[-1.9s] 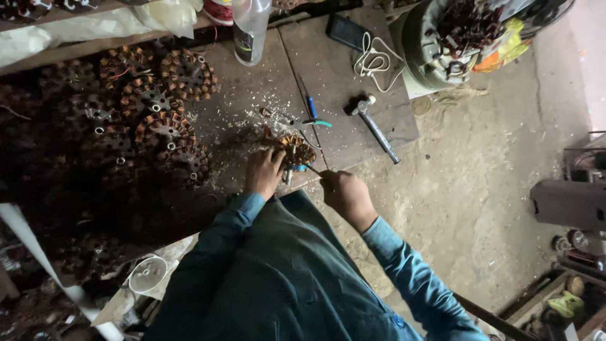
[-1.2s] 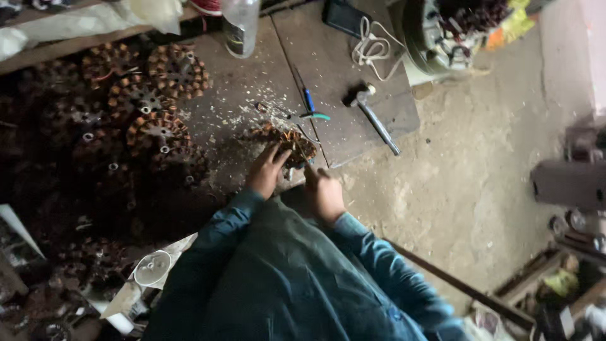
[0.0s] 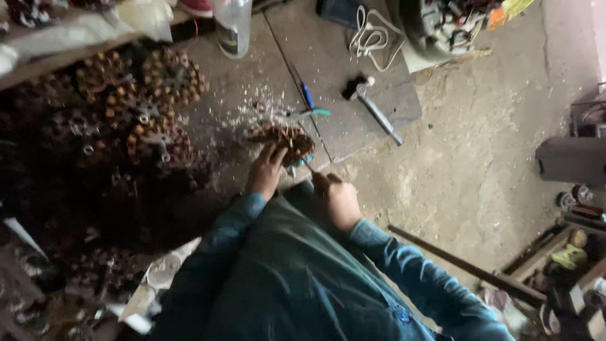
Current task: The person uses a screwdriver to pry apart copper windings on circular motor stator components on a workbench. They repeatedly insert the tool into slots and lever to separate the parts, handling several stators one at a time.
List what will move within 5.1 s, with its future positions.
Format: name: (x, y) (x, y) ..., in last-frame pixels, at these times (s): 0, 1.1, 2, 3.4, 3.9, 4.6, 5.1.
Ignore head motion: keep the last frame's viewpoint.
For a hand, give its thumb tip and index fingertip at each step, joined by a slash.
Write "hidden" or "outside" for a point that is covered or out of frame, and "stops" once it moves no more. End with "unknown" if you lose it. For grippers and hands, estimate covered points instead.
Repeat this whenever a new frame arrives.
screwdriver with green handle: (314, 173) (322, 184) (311, 173) (332, 174) (328, 165) (323, 163) (315, 184)
left hand: (279, 167)/(285, 147) (288, 172)/(283, 155) (286, 175)/(284, 156) (296, 175)/(294, 157) (294, 174)/(296, 156) (293, 174)/(295, 156) (289, 174)/(292, 155)
right hand: (317, 182)/(315, 174) (325, 192)/(324, 187) (308, 195)/(312, 186) (336, 180)/(335, 177) (333, 168)/(332, 166) (327, 172)/(325, 173) (315, 204)/(316, 189)

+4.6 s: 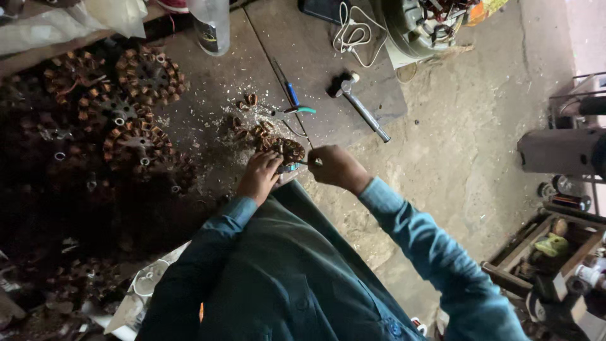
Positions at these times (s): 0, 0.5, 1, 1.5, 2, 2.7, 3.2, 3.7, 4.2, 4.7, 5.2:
round motor stator with copper windings and blue center: (287, 154) (284, 155) (282, 153) (281, 152) (288, 152) (289, 148) (290, 149) (288, 150) (293, 152) (282, 154) (277, 144)
screwdriver with green handle: (308, 163) (300, 184) (308, 180) (307, 171) (312, 162) (322, 152) (324, 149) (315, 154) (326, 170) (308, 178) (296, 165)
left hand: (278, 175)/(279, 155) (273, 174)/(276, 155) (272, 174)/(270, 153) (289, 172)/(276, 156) (294, 174)/(286, 154) (289, 169)/(286, 152) (289, 170)/(286, 152) (285, 171)/(283, 155) (285, 167)/(290, 151) (278, 168)/(274, 149) (266, 158)/(264, 136)
right hand: (312, 172)/(310, 173) (300, 205)/(301, 189) (314, 186)/(313, 181) (314, 176)/(312, 174) (317, 164)/(316, 162) (329, 152)/(328, 150) (328, 146)/(327, 145) (320, 164)/(319, 162) (330, 179)/(329, 172) (309, 184)/(309, 177) (297, 177)/(295, 164)

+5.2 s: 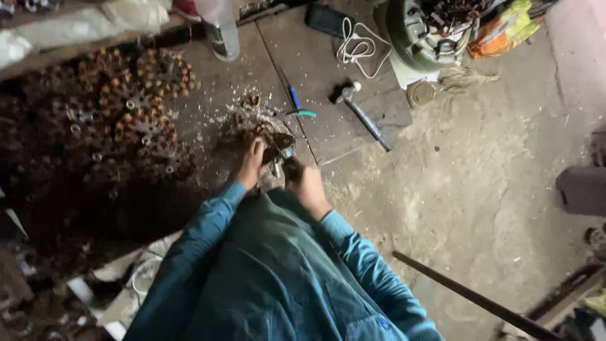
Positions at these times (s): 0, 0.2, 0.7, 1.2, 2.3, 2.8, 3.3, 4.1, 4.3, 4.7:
screwdriver with green handle: (287, 161) (293, 166) (308, 157) (301, 145) (289, 163) (302, 159) (293, 168) (292, 171) (293, 167) (303, 149)
left hand: (266, 161)/(264, 138) (261, 168)/(256, 148) (279, 169)/(271, 146) (282, 169)/(273, 150) (276, 173)/(270, 153) (280, 167)/(272, 152) (279, 167)/(273, 150) (273, 173)/(261, 153) (280, 169)/(267, 152) (288, 166)/(274, 142)
right hand: (287, 173)/(287, 161) (295, 171)/(295, 168) (310, 160)/(310, 159) (303, 146)/(305, 147) (293, 178)/(293, 170) (304, 163)/(303, 162) (296, 171)/(296, 169) (295, 175)/(296, 173) (298, 172)/(299, 169) (305, 146)/(308, 149)

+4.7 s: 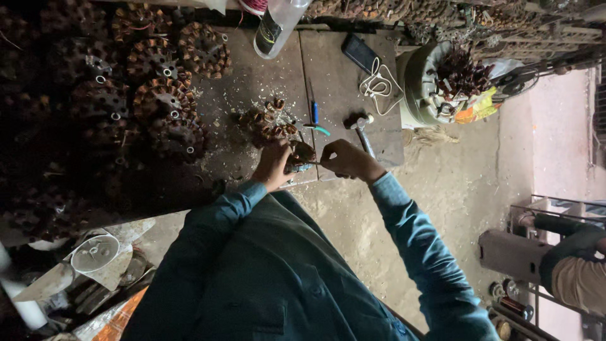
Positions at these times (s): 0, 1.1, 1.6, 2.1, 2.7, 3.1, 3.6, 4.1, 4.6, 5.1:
screwdriver with green handle: (321, 164) (306, 185) (308, 169) (331, 182) (327, 164) (330, 178) (328, 161) (329, 174) (327, 172) (336, 180)
left hand: (295, 174)/(291, 149) (290, 176)/(290, 143) (277, 146)/(273, 140) (289, 167)/(288, 146) (300, 177)/(296, 149) (301, 173)/(298, 146) (301, 178)/(298, 151) (299, 175)/(296, 150) (300, 179)/(296, 153) (294, 177)/(292, 155)
right hand: (324, 162)/(325, 165) (303, 202)/(304, 189) (306, 177)/(307, 170) (335, 191)/(334, 184) (332, 166)/(329, 165) (333, 185)/(332, 182) (334, 163)/(333, 163) (338, 183)/(332, 175) (330, 177)/(326, 174) (340, 186)/(338, 180)

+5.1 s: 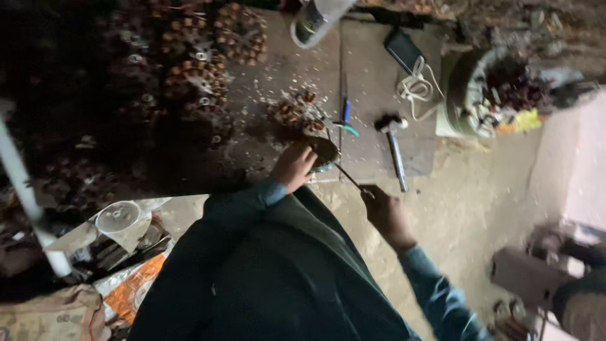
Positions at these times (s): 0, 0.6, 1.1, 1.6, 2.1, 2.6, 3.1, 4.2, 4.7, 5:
screwdriver with green handle: (358, 187) (353, 183) (350, 174) (342, 180) (344, 177) (336, 189) (339, 177) (326, 193) (313, 177) (334, 195)
right hand: (362, 194)/(360, 187) (361, 195)/(358, 183) (359, 181)/(353, 174) (351, 196)/(344, 182) (346, 183)/(343, 179) (340, 210)/(338, 190) (347, 191)/(341, 182) (323, 213)/(325, 198) (311, 189)/(317, 175) (336, 207)/(338, 194)

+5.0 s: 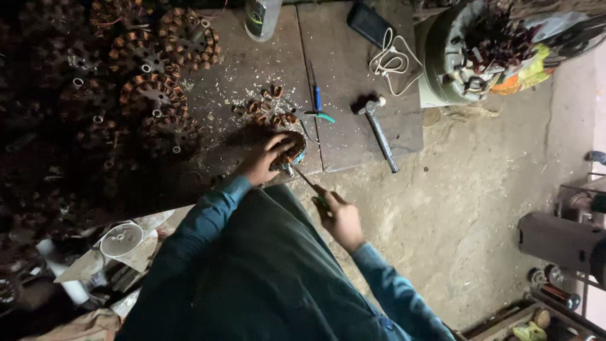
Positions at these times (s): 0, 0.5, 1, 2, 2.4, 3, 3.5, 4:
screwdriver with green handle: (313, 187) (321, 168) (317, 154) (311, 159) (321, 168) (306, 176) (299, 170) (288, 169)
right hand: (317, 198)/(317, 185) (331, 178)/(324, 167) (328, 165)/(324, 162) (326, 174)/(316, 163) (330, 192)/(317, 171) (311, 208)/(309, 189) (309, 199)/(302, 171) (286, 191)/(290, 169)

